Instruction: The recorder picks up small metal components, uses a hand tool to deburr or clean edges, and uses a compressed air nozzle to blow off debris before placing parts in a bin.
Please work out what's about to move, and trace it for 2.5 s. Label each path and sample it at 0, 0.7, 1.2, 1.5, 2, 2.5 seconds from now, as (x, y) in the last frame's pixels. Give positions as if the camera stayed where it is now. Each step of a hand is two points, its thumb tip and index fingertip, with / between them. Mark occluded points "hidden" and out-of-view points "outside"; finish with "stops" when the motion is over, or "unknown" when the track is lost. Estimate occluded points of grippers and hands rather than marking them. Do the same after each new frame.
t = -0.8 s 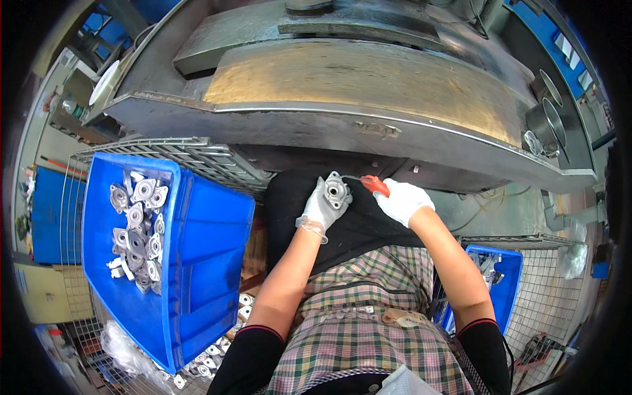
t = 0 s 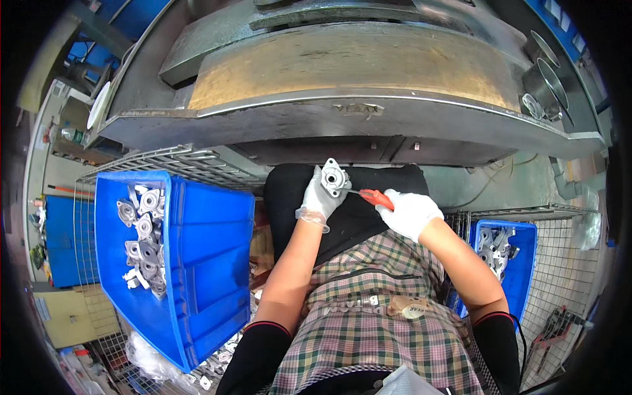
silver metal flange casting: (333, 178) (331, 177) (376, 175) (432, 185) (499, 252) hidden
red air blow gun: (375, 198) (395, 194) (573, 196) (572, 203) stops
left hand: (314, 166)/(336, 165) (316, 167)/(331, 163) (367, 157)/(383, 157) (432, 169)/(437, 166) (446, 188)/(437, 180) (334, 163)/(336, 135)
right hand: (382, 208)/(392, 203) (400, 208)/(409, 203) (562, 196)/(566, 198) (525, 201)/(533, 187) (500, 254)/(501, 241) (503, 197)/(503, 182)

